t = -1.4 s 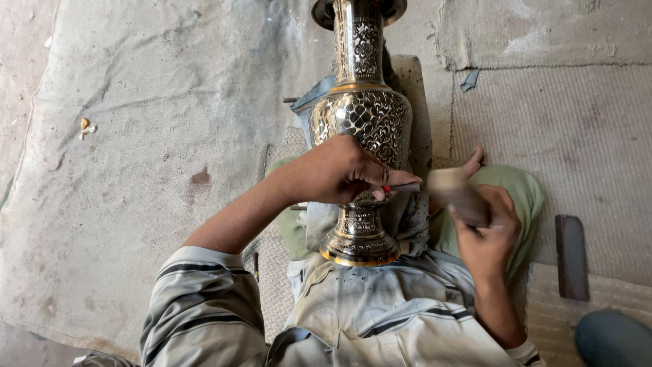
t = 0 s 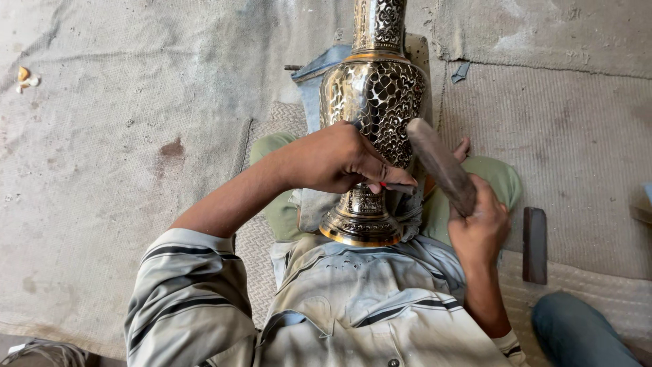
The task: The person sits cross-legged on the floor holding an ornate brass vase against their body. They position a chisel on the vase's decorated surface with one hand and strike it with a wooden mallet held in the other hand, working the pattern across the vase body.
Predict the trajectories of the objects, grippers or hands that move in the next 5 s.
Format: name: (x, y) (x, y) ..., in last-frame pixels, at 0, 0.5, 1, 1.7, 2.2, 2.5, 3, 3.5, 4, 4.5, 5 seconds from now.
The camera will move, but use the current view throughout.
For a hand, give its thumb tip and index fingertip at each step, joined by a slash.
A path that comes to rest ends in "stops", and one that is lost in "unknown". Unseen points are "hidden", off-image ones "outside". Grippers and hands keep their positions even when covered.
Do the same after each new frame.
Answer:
small metal chisel with red band: (393, 187) (392, 191) (355, 140) (356, 162) hidden hidden hidden hidden hidden (362, 157) (362, 154)
long wooden mallet stick: (450, 177) (452, 214) (496, 186) (434, 153) (421, 160) (429, 164) (424, 160) (426, 163) (433, 173) (436, 160) (433, 175)
left hand: (363, 183)/(412, 182) (373, 192)/(381, 187) (356, 158)/(365, 119) (340, 163)/(366, 152) (325, 157)/(343, 155) (322, 157)/(347, 161) (332, 160)/(346, 154) (331, 158)/(348, 153) (327, 156)/(349, 152) (351, 161)/(374, 146) (356, 164)/(382, 163)
right hand: (452, 198)/(469, 175) (457, 196)/(480, 194) (441, 201)/(460, 187) (455, 165)/(459, 145) (446, 168)/(447, 139) (447, 170)/(449, 136) (454, 171)/(455, 138) (454, 180)/(455, 147) (454, 182)/(454, 152) (454, 184)/(456, 151) (449, 177)/(457, 164)

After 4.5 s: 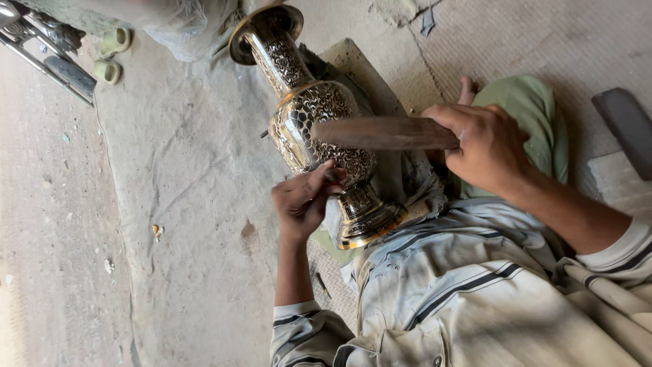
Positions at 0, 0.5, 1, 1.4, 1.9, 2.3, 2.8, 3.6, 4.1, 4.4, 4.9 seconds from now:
long wooden mallet stick: (413, 134) (414, 150) (414, 127) (398, 137) (401, 135) (408, 138) (410, 126) (391, 155) (406, 115) (408, 126) (410, 144)
left hand: (334, 183)/(331, 165) (342, 182)/(350, 173) (329, 175)/(334, 153) (331, 172)/(331, 172) (322, 175)/(324, 163) (331, 175)/(325, 163) (329, 174)/(331, 158) (326, 179)/(334, 174) (336, 172)/(328, 151) (343, 179)/(343, 158) (343, 186)/(354, 160)
right hand: (449, 142)/(423, 116) (435, 142)/(426, 128) (439, 128)/(426, 108) (428, 125)/(406, 106) (433, 133)/(406, 107) (439, 133)/(417, 113) (434, 137)/(412, 115) (433, 146)/(409, 124) (434, 122)/(421, 103) (423, 126)/(416, 112) (427, 150)/(425, 138)

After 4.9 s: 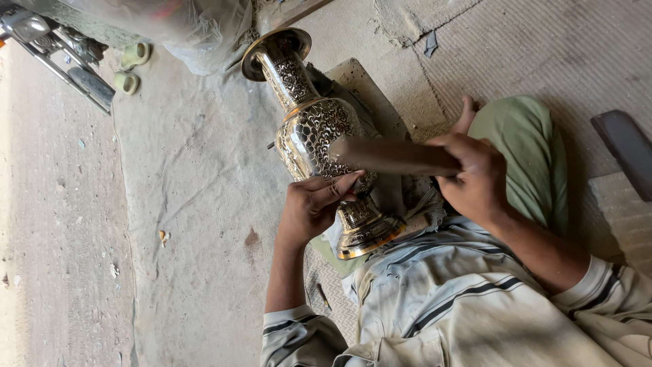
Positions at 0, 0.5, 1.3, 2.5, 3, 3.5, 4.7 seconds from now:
small metal chisel with red band: (351, 191) (329, 183) (331, 186) (333, 187) (334, 193) (331, 188) (329, 189)
long wooden mallet stick: (413, 159) (406, 155) (376, 140) (359, 150) (374, 147) (366, 150) (355, 117)
left hand: (348, 197)/(359, 173) (334, 186)/(321, 168) (333, 188)/(322, 176) (333, 189)/(330, 177) (333, 190)/(327, 177) (331, 190)/(332, 178) (335, 189)/(323, 174)
right hand: (429, 165)/(427, 153) (440, 165)/(425, 142) (406, 128)/(382, 116) (396, 133)/(370, 116) (393, 132)/(365, 127) (398, 140)/(375, 128) (385, 131)/(374, 120)

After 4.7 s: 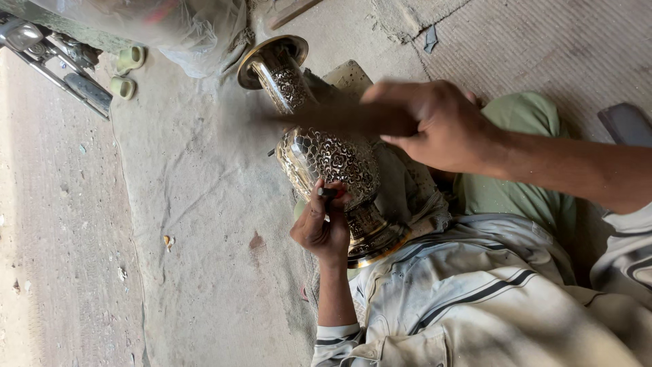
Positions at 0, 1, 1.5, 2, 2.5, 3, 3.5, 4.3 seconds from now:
small metal chisel with red band: (329, 193) (346, 190) (327, 192) (324, 196) (330, 198) (329, 195) (326, 195) (323, 192)
long wooden mallet stick: (351, 119) (403, 157) (388, 118) (330, 146) (365, 148) (349, 157) (316, 157) (373, 136)
left hand: (335, 192)/(321, 178) (348, 188)/(351, 172) (334, 192)/(319, 178) (325, 195)/(313, 182) (326, 194)/(320, 185) (324, 194)/(314, 182) (329, 197)/(316, 184) (327, 197)/(309, 181)
right hand: (384, 132)/(372, 122) (440, 165)/(423, 144) (410, 119)/(390, 104) (381, 135)/(359, 123) (362, 135)/(352, 135) (364, 138)/(344, 134) (366, 146)/(349, 141) (376, 125)/(387, 130)

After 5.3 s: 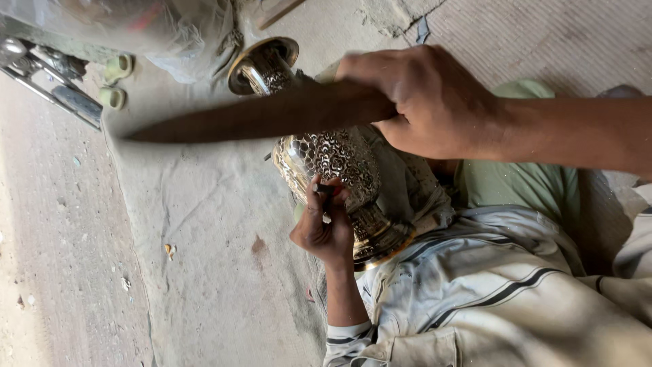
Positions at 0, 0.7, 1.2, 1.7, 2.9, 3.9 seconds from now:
small metal chisel with red band: (327, 189) (319, 189) (321, 185) (320, 182) (321, 182) (350, 178)
long wooden mallet stick: (301, 110) (294, 126) (351, 127) (364, 109) (305, 133) (411, 135)
left hand: (332, 193)/(314, 175) (325, 190)/(305, 179) (326, 191)/(303, 177) (325, 187)/(303, 172) (329, 184)/(307, 171) (352, 186)/(343, 152)
right hand: (379, 108)/(356, 110) (368, 96)/(341, 104) (358, 106)/(336, 103) (354, 106)/(354, 107) (367, 113)/(347, 114) (437, 144)/(437, 126)

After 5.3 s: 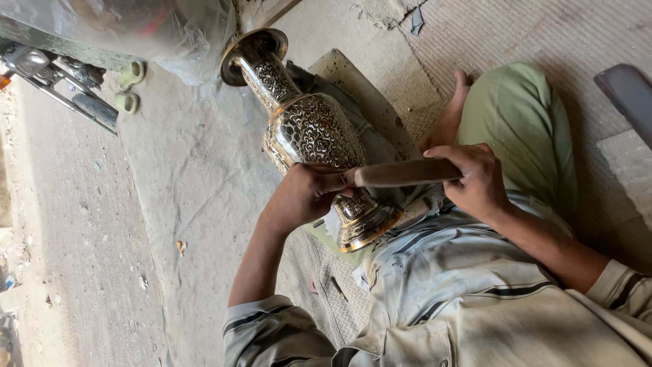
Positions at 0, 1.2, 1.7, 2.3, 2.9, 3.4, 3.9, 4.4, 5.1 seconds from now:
small metal chisel with red band: (346, 179) (346, 180) (355, 173) (360, 172) (363, 175) (292, 169) (332, 172) (334, 181) (336, 183)
long wooden mallet stick: (423, 171) (413, 162) (438, 145) (429, 151) (424, 158) (428, 129) (421, 132) (377, 110) (344, 123)
left hand: (335, 190)/(365, 178) (343, 183)/(357, 166) (346, 187)/(356, 158) (350, 186)/(366, 154) (363, 186)/(374, 167) (305, 178)/(283, 147) (345, 179)/(320, 156) (338, 183)/(325, 171) (340, 190)/(327, 169)
right hand: (439, 174)/(434, 159) (437, 163)/(438, 143) (438, 167)/(437, 148) (440, 166)/(436, 152) (441, 166)/(438, 156) (445, 156)/(454, 134) (461, 145)/(442, 115) (405, 101)/(358, 98) (398, 112)/(354, 104)

